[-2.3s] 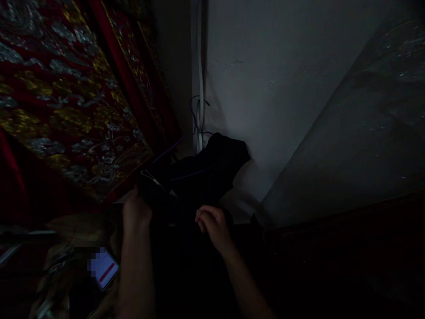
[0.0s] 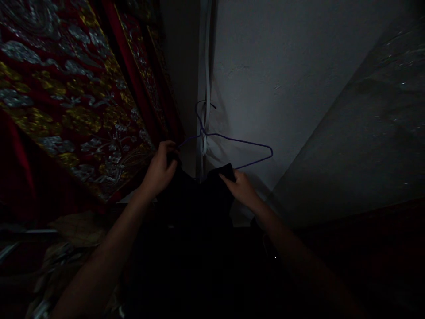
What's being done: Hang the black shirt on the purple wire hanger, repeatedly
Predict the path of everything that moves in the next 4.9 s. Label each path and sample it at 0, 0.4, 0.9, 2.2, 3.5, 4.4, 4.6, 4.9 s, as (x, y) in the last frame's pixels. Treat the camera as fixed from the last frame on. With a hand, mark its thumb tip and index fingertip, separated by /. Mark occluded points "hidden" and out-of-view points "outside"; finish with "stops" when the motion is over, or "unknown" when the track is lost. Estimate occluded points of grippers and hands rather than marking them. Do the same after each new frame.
black shirt: (199, 226) (213, 214) (221, 219) (209, 213) (201, 212) (186, 216) (193, 218) (199, 215)
purple wire hanger: (209, 151) (205, 145) (213, 145) (202, 140) (227, 138) (207, 141) stops
left hand: (174, 161)/(177, 148) (168, 151)/(173, 151) (178, 159)/(178, 149) (171, 144)/(174, 146) (173, 162)/(184, 167) (168, 204)/(161, 203) (176, 218)/(161, 211) (206, 226)/(206, 229)
right hand: (220, 174)/(217, 176) (259, 155)/(259, 156) (251, 156)/(255, 165) unknown

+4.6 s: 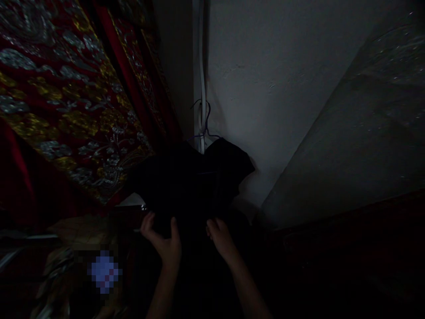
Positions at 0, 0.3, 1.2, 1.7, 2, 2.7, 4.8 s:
black shirt: (193, 217) (199, 214) (203, 223) (185, 216) (188, 226) (210, 256) (210, 222)
left hand: (176, 217)/(160, 211) (206, 225)/(206, 228) (201, 159)/(204, 154) (139, 148)/(140, 153) (147, 192)/(150, 197) (203, 211)/(208, 211) (163, 152)/(165, 151)
right hand: (207, 219)/(207, 229) (202, 215)/(208, 234) (207, 153)/(205, 167) (202, 193)/(201, 207) (205, 205)/(203, 221) (217, 205)/(219, 211) (261, 155)/(250, 171)

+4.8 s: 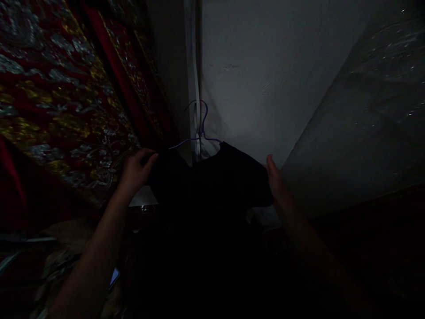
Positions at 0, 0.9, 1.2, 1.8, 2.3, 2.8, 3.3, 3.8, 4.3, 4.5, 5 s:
black shirt: (206, 222) (182, 232) (172, 237) (202, 214) (206, 217) (199, 215) (200, 219) (196, 223) (189, 229) (195, 243) (211, 262)
purple wire hanger: (201, 142) (157, 166) (141, 174) (199, 139) stops
right hand: (255, 154)/(245, 171) (215, 198)/(214, 180) (221, 169)/(220, 168) (262, 140)/(259, 150) (226, 205)/(226, 208) (199, 216)/(203, 229) (196, 141)/(200, 153) (196, 165)/(201, 174) (204, 206)/(206, 218) (204, 215)/(206, 206) (209, 212)/(206, 215)

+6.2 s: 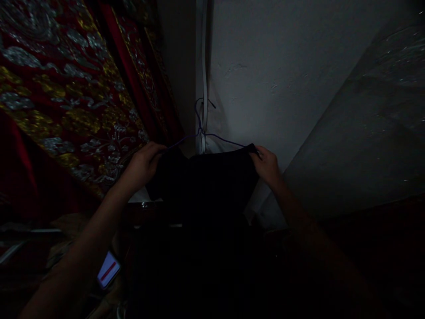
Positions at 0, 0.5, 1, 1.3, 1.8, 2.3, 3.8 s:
black shirt: (209, 217) (215, 217) (211, 212) (210, 208) (208, 251) (205, 200) (205, 214)
purple wire hanger: (204, 144) (205, 142) (202, 139) (183, 131) (213, 192) (231, 127) (203, 149)
left hand: (161, 154)/(168, 151) (177, 145)/(180, 142) (172, 145)/(172, 145) (170, 136)/(172, 137) (232, 190)/(238, 193) (154, 173)/(168, 173) (208, 227)/(209, 228)

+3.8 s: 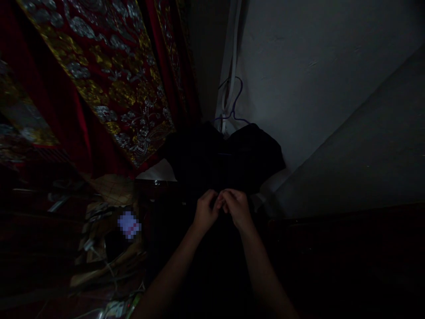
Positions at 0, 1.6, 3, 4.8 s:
black shirt: (219, 191) (209, 215) (228, 216) (221, 192)
left hand: (220, 202)/(221, 203) (177, 174)/(180, 176) (213, 202)/(215, 197) (183, 133)/(183, 132)
right hand: (223, 191)/(219, 197) (229, 191)/(227, 198) (251, 159)/(243, 152) (297, 137)/(274, 143)

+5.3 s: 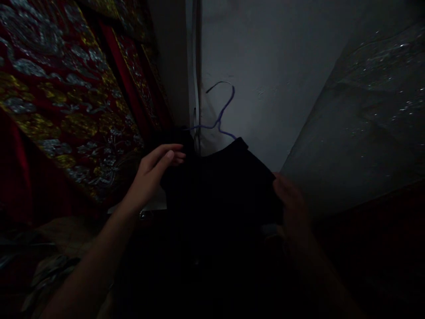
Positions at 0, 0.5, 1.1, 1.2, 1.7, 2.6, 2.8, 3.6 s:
black shirt: (216, 217) (159, 246) (193, 208) (197, 208) (205, 218) (201, 217) (199, 217) (201, 222)
purple wire hanger: (217, 131) (146, 189) (191, 131) (195, 131) (197, 144) stops
left hand: (174, 150)/(183, 146) (153, 201)/(161, 199) (162, 169)/(168, 159) (181, 188)/(186, 177) (197, 224)/(191, 213) (203, 227)/(190, 211) (210, 222)/(201, 209) (200, 160)/(202, 162)
right hand: (265, 181)/(256, 179) (217, 197)/(220, 172) (241, 143)/(239, 143) (248, 148)/(245, 149) (243, 202)/(244, 202) (203, 210)/(204, 216) (204, 164)/(205, 171) (203, 166)/(205, 170)

